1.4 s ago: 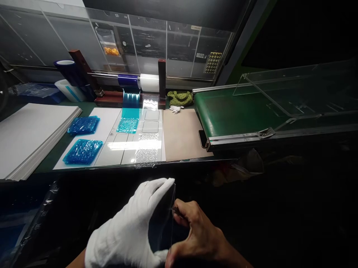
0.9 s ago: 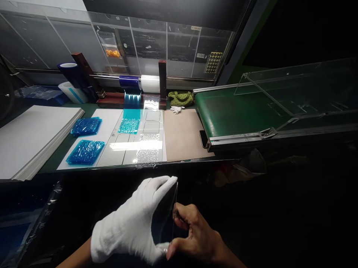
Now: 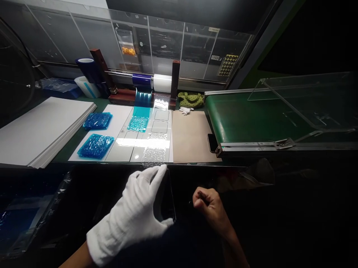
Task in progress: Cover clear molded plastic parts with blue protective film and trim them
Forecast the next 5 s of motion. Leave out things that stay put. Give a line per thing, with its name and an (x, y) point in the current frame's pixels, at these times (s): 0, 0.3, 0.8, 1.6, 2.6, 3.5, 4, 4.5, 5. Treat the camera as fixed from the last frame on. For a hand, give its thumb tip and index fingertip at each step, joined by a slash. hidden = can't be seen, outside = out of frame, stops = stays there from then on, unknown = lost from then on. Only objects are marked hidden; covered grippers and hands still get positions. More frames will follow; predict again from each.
slim metal utility knife: (201, 197) (198, 164) (195, 153) (195, 153) (195, 153) (195, 153) (195, 153) (195, 153) (192, 151)
clear square plastic part: (166, 197) (135, 196) (141, 169) hidden (160, 128) stops
blue film-covered plastic part: (138, 124) (138, 124) (138, 124) (138, 124) (138, 124) (139, 126) (126, 150) (125, 167) (126, 169)
blue protective film strip: (142, 111) (142, 111) (142, 111) (142, 111) (142, 111) (141, 112) (135, 125) (136, 135) (137, 131)
left hand: (167, 212)/(164, 165) (148, 199)/(133, 164) (148, 167)/(129, 151) (133, 143)/(118, 133) (131, 134)/(122, 131) (130, 120)/(129, 121) (117, 135)/(118, 139) (113, 156)/(116, 163) (111, 160)/(114, 166)
right hand: (192, 194)/(194, 205) (200, 169)/(196, 162) (163, 168)/(168, 147) (162, 135)/(161, 117) (162, 129)/(161, 113) (151, 123)/(153, 122) (127, 140)/(132, 148) (131, 166)/(135, 170) (192, 150)/(194, 150)

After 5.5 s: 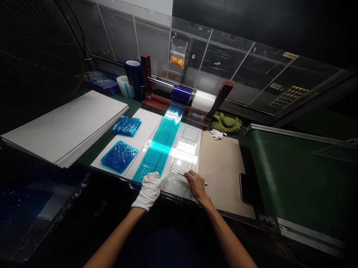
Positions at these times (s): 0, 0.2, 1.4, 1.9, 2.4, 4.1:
slim metal utility knife: (195, 179) (185, 174) (200, 159) (188, 153) (209, 161) (198, 184)
clear square plastic part: (175, 186) (175, 186) (175, 186) (175, 186) (176, 184) (155, 155)
right hand: (188, 176)/(184, 176) (179, 172)/(176, 174) (194, 157)/(191, 160) (185, 151)/(182, 155) (205, 159)/(203, 163) (198, 183)/(196, 184)

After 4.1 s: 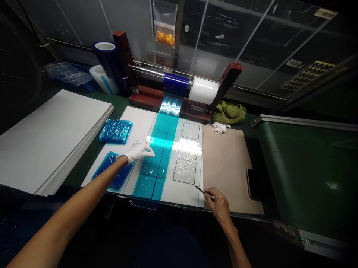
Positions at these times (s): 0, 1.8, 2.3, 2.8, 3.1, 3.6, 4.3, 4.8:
slim metal utility knife: (205, 193) (209, 173) (193, 157) (201, 162) (199, 172) (191, 171) (165, 151) (172, 153)
clear square plastic part: (185, 170) (185, 170) (182, 170) (152, 133) (159, 138) (163, 142) stops
right hand: (206, 193)/(203, 193) (209, 174)/(207, 174) (188, 154)/(186, 158) (202, 162)/(200, 163) (200, 172)/(198, 174) (193, 171)/(189, 169) (157, 149)/(152, 148) (166, 152)/(160, 150)

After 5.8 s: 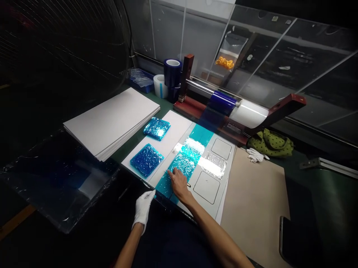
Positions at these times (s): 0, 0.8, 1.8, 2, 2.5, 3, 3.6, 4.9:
slim metal utility knife: (179, 179) (198, 187) (191, 176) (198, 182) (201, 181) (196, 187) (199, 186) (179, 165)
clear square plastic part: (182, 167) (182, 167) (182, 167) (182, 167) (182, 167) (182, 167) (176, 171) (146, 159)
blue film-covered plastic part: (167, 188) (169, 194) (137, 165) (144, 159) (145, 159) (146, 160) (146, 160) hidden
left hand: (157, 191)/(156, 193) (156, 193)/(157, 196) (122, 169)/(124, 169) (128, 159)/(130, 159) (132, 154)/(133, 155) (162, 177)/(162, 177) (169, 173)/(167, 178) (135, 176)/(138, 173)
right hand: (172, 176)/(168, 173) (201, 191)/(196, 185) (192, 178)/(189, 174) (199, 184)/(197, 180) (203, 184)/(200, 180) (197, 188)/(196, 189) (199, 188)/(199, 189) (173, 163)/(172, 159)

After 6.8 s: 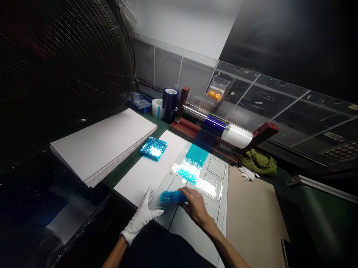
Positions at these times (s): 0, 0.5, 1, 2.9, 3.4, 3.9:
slim metal utility knife: hidden (216, 226) (216, 226) hidden (220, 215) (236, 211)
stack of blue film-covered parts: (173, 197) (176, 197) (173, 187) (157, 146) stops
left hand: (162, 210)/(152, 186) (170, 196)/(174, 192) (172, 188)/(169, 179) unknown
right hand: (178, 202)/(176, 194) (188, 204)/(184, 192) (183, 193)/(183, 190) (196, 191)/(196, 187) (225, 227)/(224, 223) (241, 214)/(237, 218)

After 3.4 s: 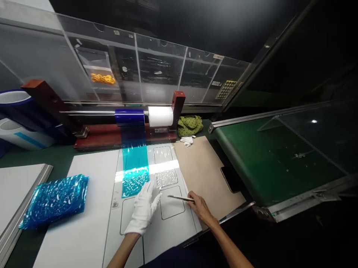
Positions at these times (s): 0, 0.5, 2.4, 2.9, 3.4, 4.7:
slim metal utility knife: (181, 198) (190, 181) (211, 181) stops
clear square plastic part: (167, 176) (168, 175) hidden (185, 243) stops
clear molded plastic piece with sprue: (299, 156) (299, 156) hidden outside hidden hidden
left hand: (160, 194)/(156, 181) (167, 178)/(166, 174) unknown
right hand: (189, 202)/(187, 201) (194, 180)/(193, 185) unknown

